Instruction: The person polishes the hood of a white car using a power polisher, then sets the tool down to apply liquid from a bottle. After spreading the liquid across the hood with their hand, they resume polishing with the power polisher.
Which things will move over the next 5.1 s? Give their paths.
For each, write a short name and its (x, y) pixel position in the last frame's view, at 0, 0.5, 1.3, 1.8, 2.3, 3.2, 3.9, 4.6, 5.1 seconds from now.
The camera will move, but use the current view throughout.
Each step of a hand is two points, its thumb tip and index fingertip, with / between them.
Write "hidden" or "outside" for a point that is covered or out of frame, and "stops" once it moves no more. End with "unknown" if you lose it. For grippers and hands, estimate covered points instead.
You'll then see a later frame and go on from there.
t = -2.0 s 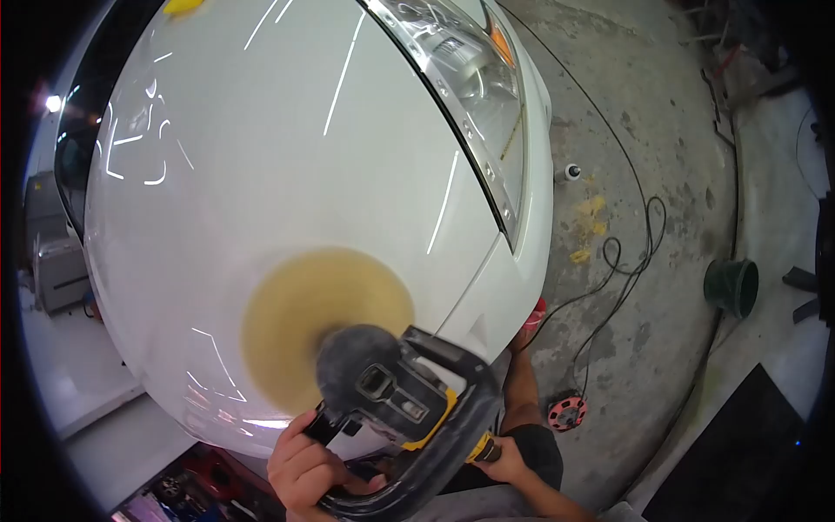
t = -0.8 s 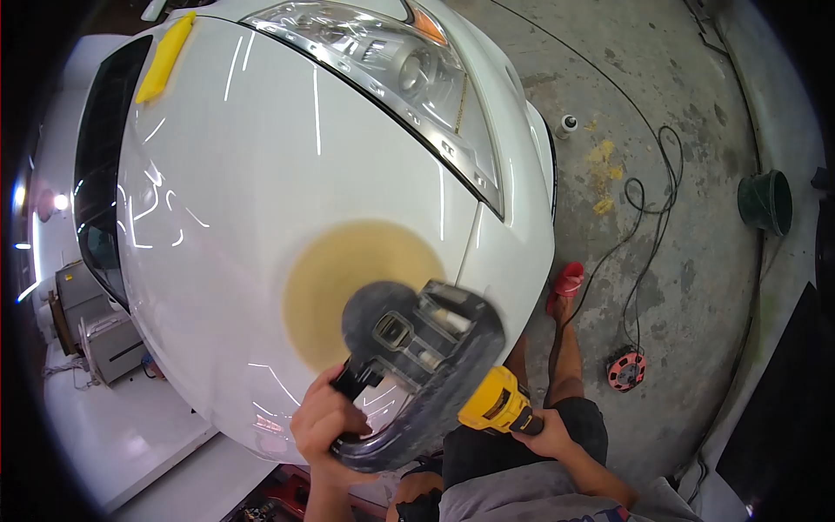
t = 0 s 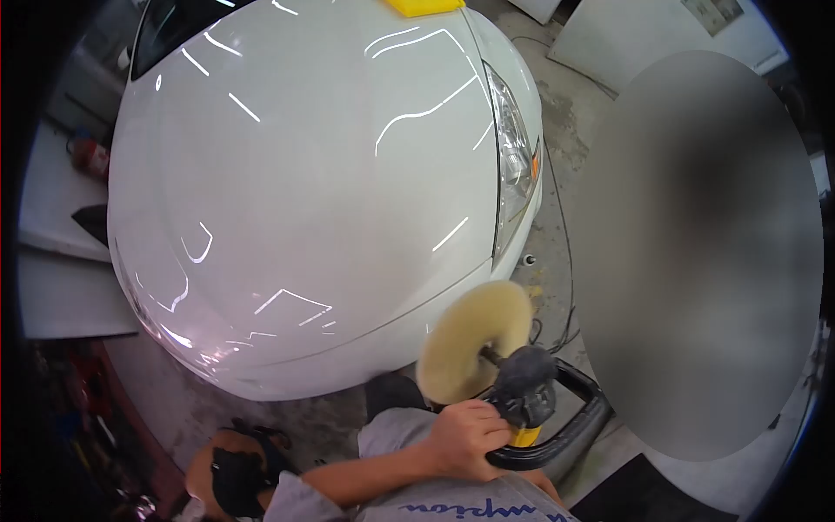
yellow and black power polisher with wool pad: (519, 385) (578, 481) (645, 369) (620, 313) (567, 297) (565, 308) stops
white polish squeeze bottle: (528, 260) (528, 260) (528, 260) (528, 260) (539, 274) (566, 310) (485, 347) (393, 429) (360, 410)
left hand: (511, 454)/(500, 440) outside/(520, 512) (577, 409)/(571, 403) (562, 343)/(555, 339) (541, 268)/(539, 259) (568, 313)/(568, 316) (514, 362)/(498, 332) (447, 438)/(417, 408) (409, 426)/(379, 385)
right hand: (500, 481)/(495, 462) (525, 481)/(523, 460) (609, 407)/(580, 387) (586, 336)/(587, 332) (548, 311)/(553, 309) (562, 345)/(561, 345) (529, 364)/(522, 357) (466, 402)/(453, 387) (464, 395)/(454, 379)

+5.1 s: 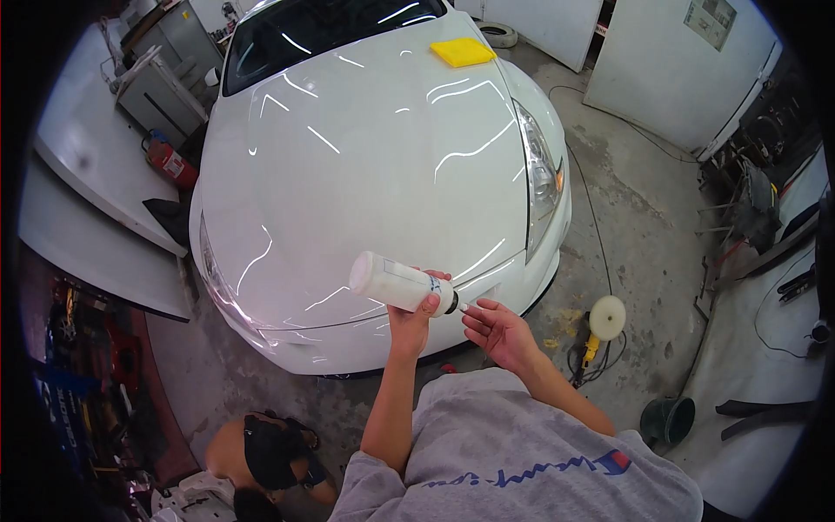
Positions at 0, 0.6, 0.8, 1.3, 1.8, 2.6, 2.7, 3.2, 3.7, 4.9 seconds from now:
white polish squeeze bottle: (402, 286) (410, 277) (409, 264) (404, 260) (393, 325) (357, 320) (356, 323) (373, 320) (377, 318) (363, 334)
left hand: (437, 298)/(420, 269) (433, 269)/(417, 269) (433, 253)/(417, 256) (419, 245)/(413, 255) (388, 306)/(403, 316) (345, 302)/(362, 309) (346, 305)/(363, 311) (360, 304)/(376, 311) (365, 301)/(381, 307) (348, 323)/(367, 325)
right hand: (487, 310)/(480, 301) (488, 319)/(481, 305) (492, 307)/(485, 295) (513, 279)/(507, 272) (512, 259)/(513, 255) (503, 272)/(505, 268) (503, 271)/(506, 270) (510, 265)/(513, 265) (509, 269)/(511, 267) (506, 259)/(510, 259)

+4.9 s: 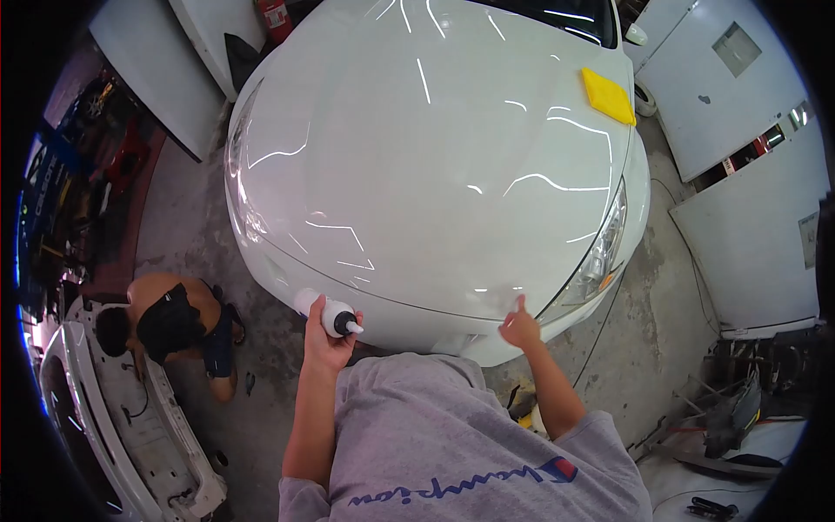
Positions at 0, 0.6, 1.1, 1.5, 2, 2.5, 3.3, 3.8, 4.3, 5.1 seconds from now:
white polish squeeze bottle: (327, 313) (315, 306) (308, 302) (310, 297) (304, 302) (311, 305) (323, 311) (362, 337) (380, 366) (465, 409)
left hand: (319, 296)/(338, 305) (308, 288)/(326, 297) (302, 285)/(320, 293) (304, 282)/(322, 290) (297, 287)/(316, 294) (305, 290)/(323, 297) (314, 294)/(333, 302) (354, 320)/(366, 327) (372, 350)/(385, 360) (467, 402)/(460, 412)
right hand: (509, 322)/(512, 323) (501, 322)/(506, 323) (495, 318)/(496, 323) (513, 304)/(521, 304) (512, 307)/(514, 310) (519, 301)/(525, 298) (511, 317)/(512, 314) (509, 317)/(511, 311) (513, 338)/(522, 328) (515, 436)/(535, 437)

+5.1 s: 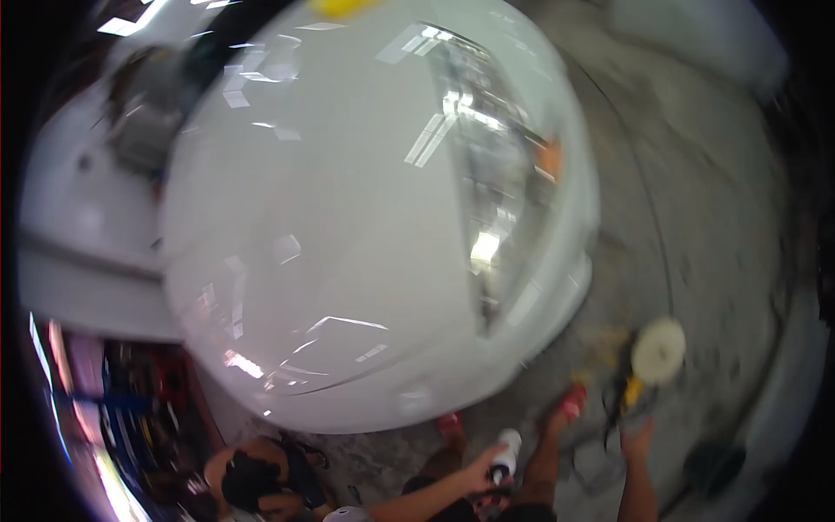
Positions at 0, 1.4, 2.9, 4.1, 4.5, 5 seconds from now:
yellow and black power polisher with wool pad: (648, 368) (643, 386) outside (328, 380) (337, 337) (360, 314)
white polish squeeze bottle: (505, 455) (607, 338) stops
left hand: (505, 444)/(510, 455) (589, 373)/(582, 381) outside (275, 408)/(262, 411) (267, 348)/(249, 334) (276, 311)/(263, 270)
right hand: (620, 428)/(649, 411) (624, 395)/(630, 387) outside (390, 483)/(396, 468) (360, 462)/(371, 452) (370, 449)/(381, 443)

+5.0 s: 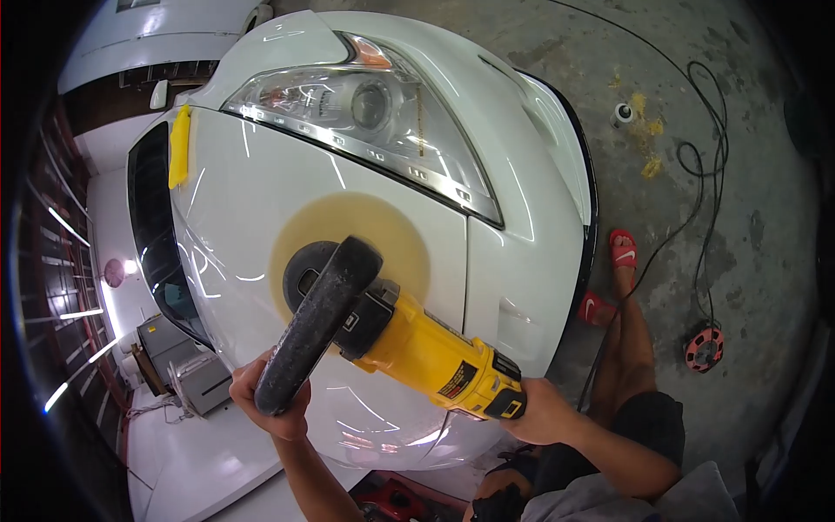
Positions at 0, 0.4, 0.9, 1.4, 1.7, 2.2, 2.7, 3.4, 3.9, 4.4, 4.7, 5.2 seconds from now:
yellow and black power polisher with wool pad: (372, 320) (392, 312) (423, 337) (410, 376) (409, 397) (432, 389) (446, 378) (466, 332) (470, 324) (447, 382) (443, 380) (420, 374)
left hand: (302, 379)/(263, 361) (338, 384)/(312, 390) (384, 418)/(359, 416) (386, 439)/(370, 452) (384, 457)/(375, 468) (381, 448)/(373, 458) (374, 449)/(364, 458) (357, 414)/(337, 417) (369, 406)/(346, 405) (391, 457)/(374, 464) (382, 461)/(367, 464) (359, 446)/(346, 456)
right hand: (502, 417)/(512, 401) (512, 414)/(516, 402) (523, 421)/(526, 411) (518, 438)/(520, 426) (521, 445)/(524, 433) (524, 442)/(522, 427) (527, 446)/(521, 429) (538, 445)/(534, 426) (538, 434)/(535, 414) (526, 458)/(525, 441) (532, 459)/(534, 440) (528, 449)/(526, 430)

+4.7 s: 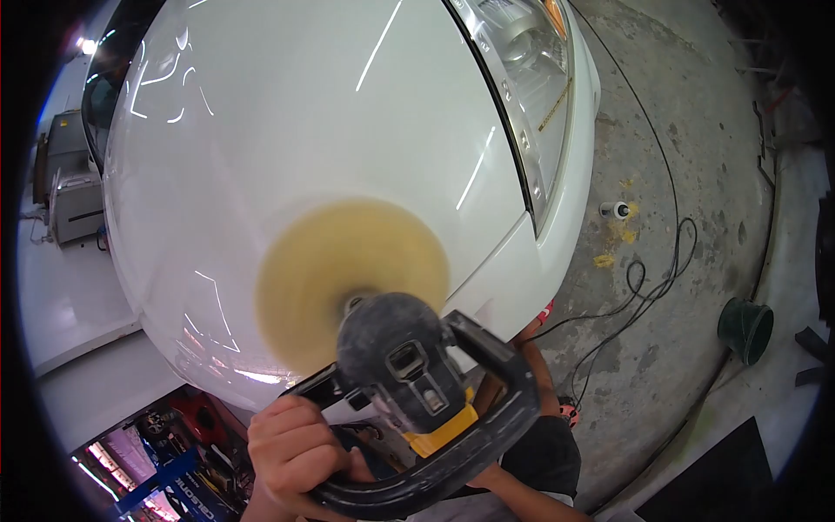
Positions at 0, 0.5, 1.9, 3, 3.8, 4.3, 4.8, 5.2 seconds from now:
yellow and black power polisher with wool pad: (398, 355) (384, 339) (463, 306) (434, 332) (482, 295) (508, 293) (406, 364) (537, 241)
left hand: (368, 463)/(341, 463) (354, 443)/(325, 454) (450, 415)/(424, 410) (390, 446)/(363, 457) (484, 427)/(429, 411) (457, 444)/(428, 431) (358, 460)/(345, 475) (482, 422)/(452, 392)
right hand: (436, 463)/(438, 443) (441, 452)/(443, 433) (472, 444)/(476, 419) (503, 441)/(504, 419) (539, 424)/(540, 397) (560, 418)/(559, 390) (510, 432)/(510, 412) (576, 406)/(576, 381)

